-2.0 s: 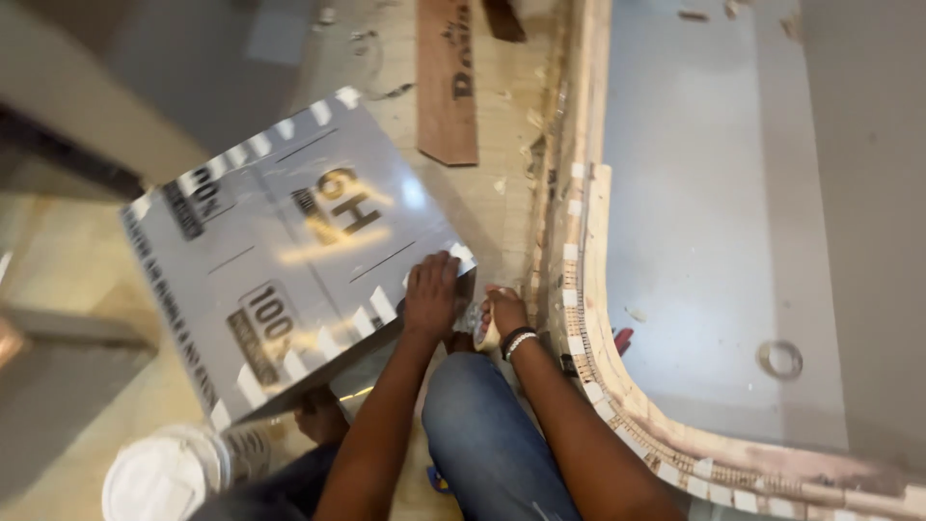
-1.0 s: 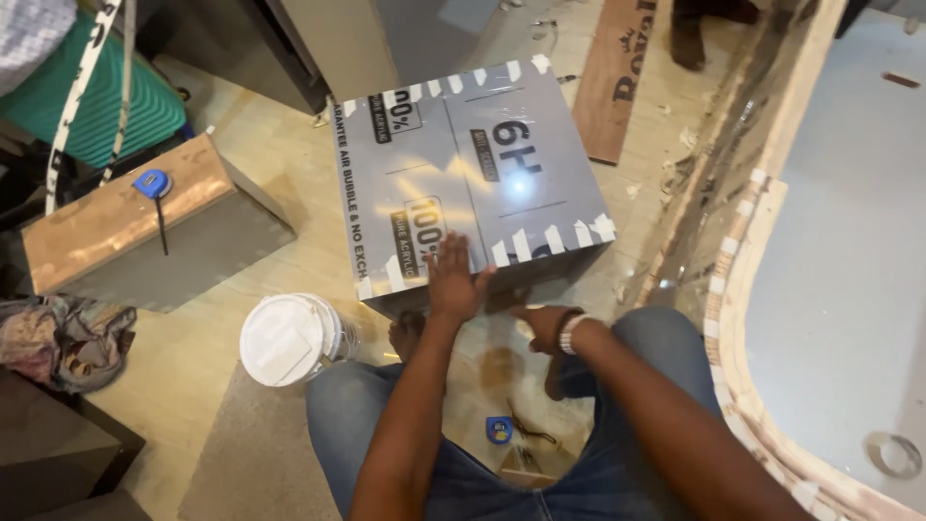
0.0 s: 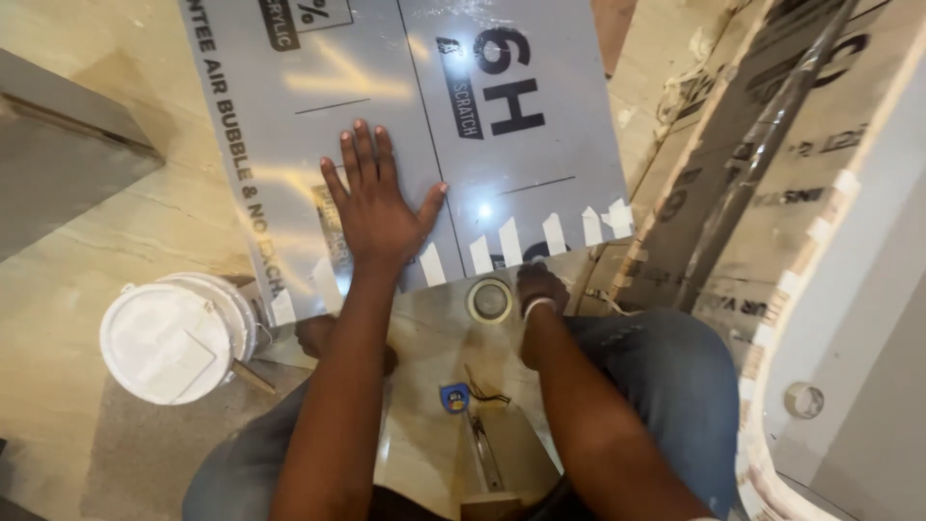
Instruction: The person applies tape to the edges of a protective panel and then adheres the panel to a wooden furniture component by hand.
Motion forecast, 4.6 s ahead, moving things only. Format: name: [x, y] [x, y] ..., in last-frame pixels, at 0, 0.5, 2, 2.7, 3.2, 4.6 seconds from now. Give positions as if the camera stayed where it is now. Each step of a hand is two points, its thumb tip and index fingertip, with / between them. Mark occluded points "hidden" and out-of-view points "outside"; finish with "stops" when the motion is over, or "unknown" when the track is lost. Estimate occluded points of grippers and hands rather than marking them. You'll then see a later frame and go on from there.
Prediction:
plywood box with taped grey laminate face: [420, 123] [421, 126] [454, 128] [438, 127] [427, 93] [464, 119]
left hand: [442, 188]/[374, 129] [312, 260]/[264, 260] [329, 296]/[330, 290] [319, 302]/[321, 304] [341, 296]/[347, 303] [304, 205]/[325, 201]
right hand: [523, 290]/[525, 278] [634, 213]/[617, 234] [663, 226]/[652, 194] [665, 173]/[635, 161] [665, 110]/[638, 106] [637, 196]/[613, 175]

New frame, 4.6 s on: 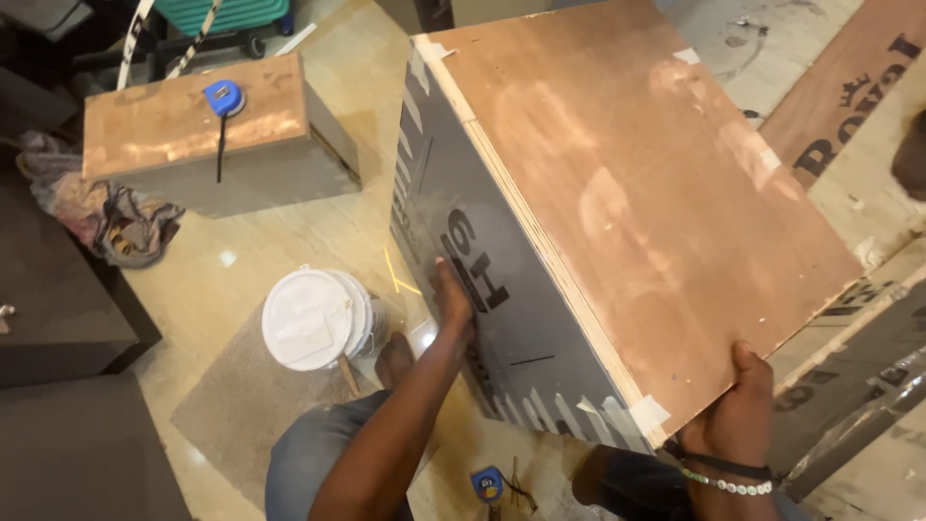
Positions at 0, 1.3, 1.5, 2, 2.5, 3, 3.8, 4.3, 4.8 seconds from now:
plywood box with taped grey laminate face: [593, 232] [577, 252] [578, 241] [579, 214] [580, 230] [595, 257] [576, 278] [578, 275] [567, 270]
left hand: [434, 258]/[447, 259] [392, 218]/[417, 196] [400, 207]/[421, 203] [373, 174]/[348, 165] [382, 222]/[369, 214] [404, 295]/[391, 283] [421, 292]/[412, 285] [408, 285]/[419, 302] [447, 285]/[434, 292]
right hand: [745, 346]/[722, 320] [679, 327]/[669, 315] [677, 279]/[669, 295] [701, 289]/[692, 295] [724, 274]/[724, 275] [775, 258]/[773, 258] [555, 374]/[552, 333] [478, 356]/[494, 283] outside

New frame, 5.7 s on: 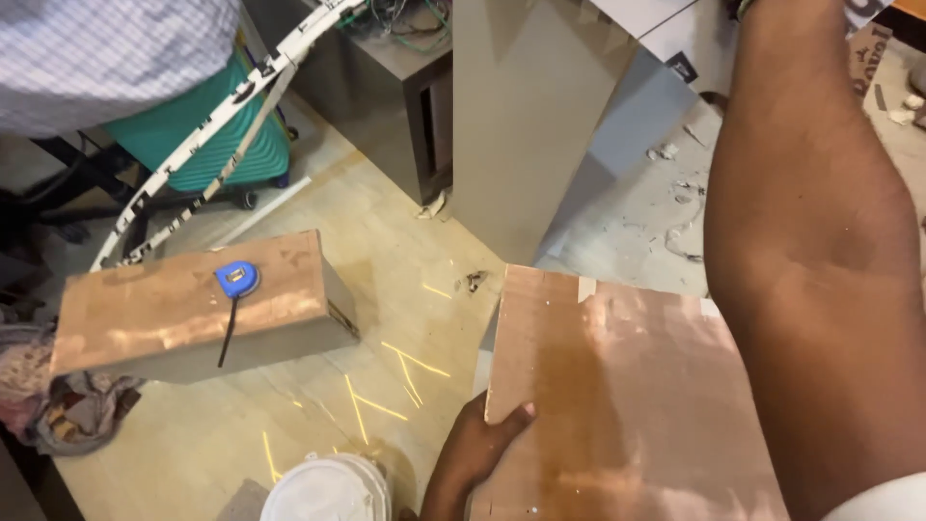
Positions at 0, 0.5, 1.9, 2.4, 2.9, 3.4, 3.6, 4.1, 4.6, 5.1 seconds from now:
plywood box with taped grey laminate face: [622, 405] [626, 408] [675, 515] stops
grey acrylic sheet with printed protective film: [687, 29] [698, 31] outside [702, 481] [710, 478] [712, 476] [710, 474] [692, 469] [692, 477] [696, 486]
left hand: [532, 409]/[524, 392] [540, 409]/[531, 385] outside outside outside outside outside outside stops
right hand: [666, 90]/[659, 101] [644, 136]/[643, 144] outside outside outside outside outside outside outside outside

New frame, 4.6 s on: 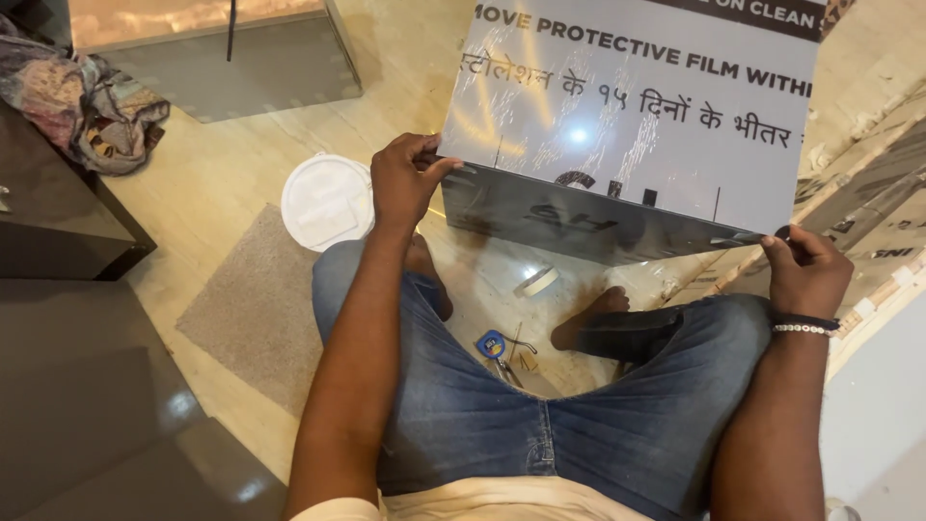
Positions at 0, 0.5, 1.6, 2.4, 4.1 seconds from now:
grey acrylic sheet with printed protective film: [634, 87] [636, 93] [659, 78] [645, 79] [637, 68]
left hand: [460, 162]/[437, 139] [463, 162]/[439, 141] [469, 168]/[450, 144] [475, 176]/[458, 141] [469, 161]/[469, 165]
right hand: [766, 243]/[779, 234] [767, 241]/[781, 232] [770, 233]/[794, 210] [766, 225]/[790, 216] [787, 223]/[797, 228]

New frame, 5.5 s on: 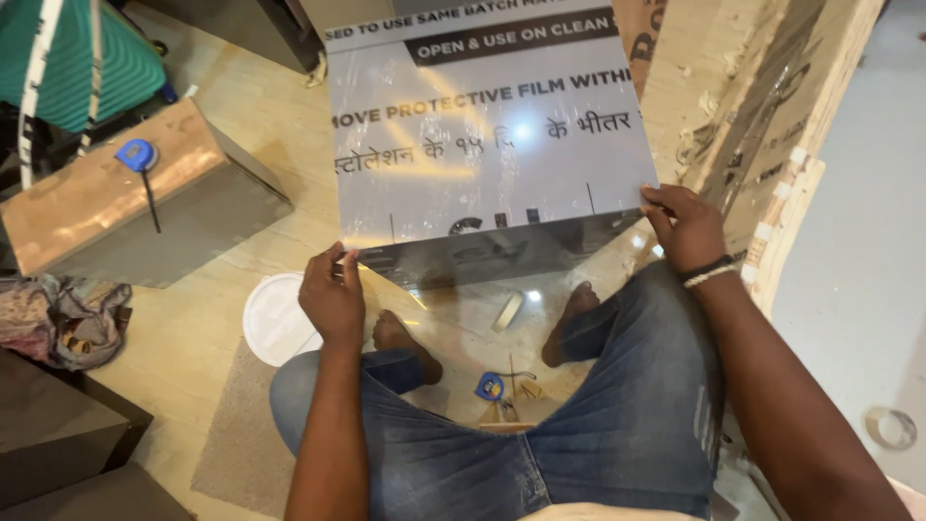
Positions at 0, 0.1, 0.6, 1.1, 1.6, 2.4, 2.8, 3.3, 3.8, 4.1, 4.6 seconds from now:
left hand: [357, 251]/[341, 247] [364, 256]/[334, 241] [379, 258]/[363, 236] [379, 257]/[363, 234] [377, 262]/[354, 236] [365, 250]/[335, 236] [365, 252]/[331, 236] [357, 255]/[327, 235] [355, 252]/[333, 237] stops
right hand: [643, 208]/[645, 188] [640, 203]/[647, 173] [474, 17]/[478, 11] [474, 25]/[480, 24] [553, 97]/[561, 68] [648, 190]/[655, 191] [645, 191]/[655, 191] [641, 202]/[659, 181] [634, 216]/[645, 188] [640, 212]/[651, 188] [641, 207]/[647, 184]

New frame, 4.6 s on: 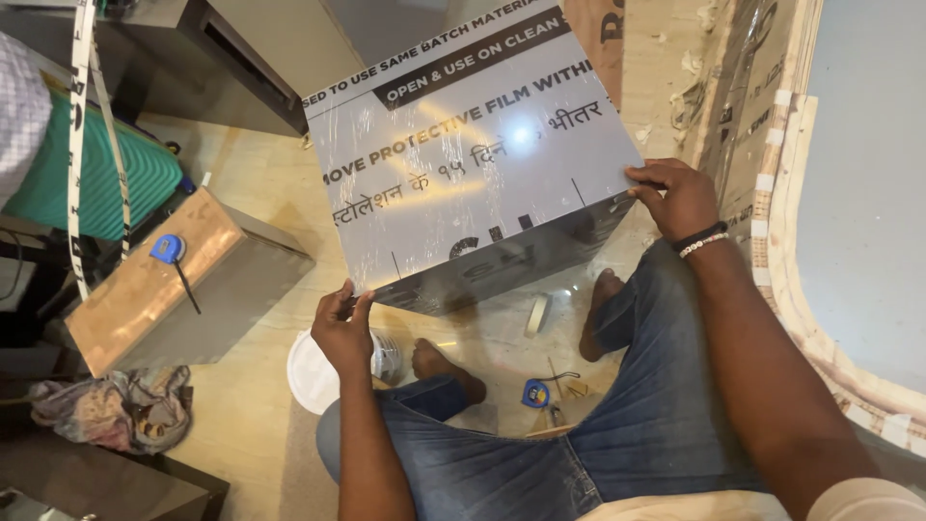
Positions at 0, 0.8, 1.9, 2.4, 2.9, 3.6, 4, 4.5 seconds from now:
grey acrylic sheet with printed protective film: [466, 145] [471, 140] [457, 142] [455, 153] [457, 147] [473, 144] [491, 144] [474, 137]
left hand: [370, 293]/[352, 284] [374, 290]/[354, 281] [440, 258]/[419, 242] [476, 258]/[475, 241] [504, 245]/[484, 202] [494, 247]/[480, 217] [501, 225]/[487, 217] [477, 187]/[463, 201]
right hand: [631, 192]/[631, 168] [640, 196]/[640, 173] [584, 207]/[587, 184] [537, 234]/[534, 222] [531, 235]/[529, 219] [524, 240]/[519, 227] [519, 242]/[521, 231] [488, 208]/[487, 197]

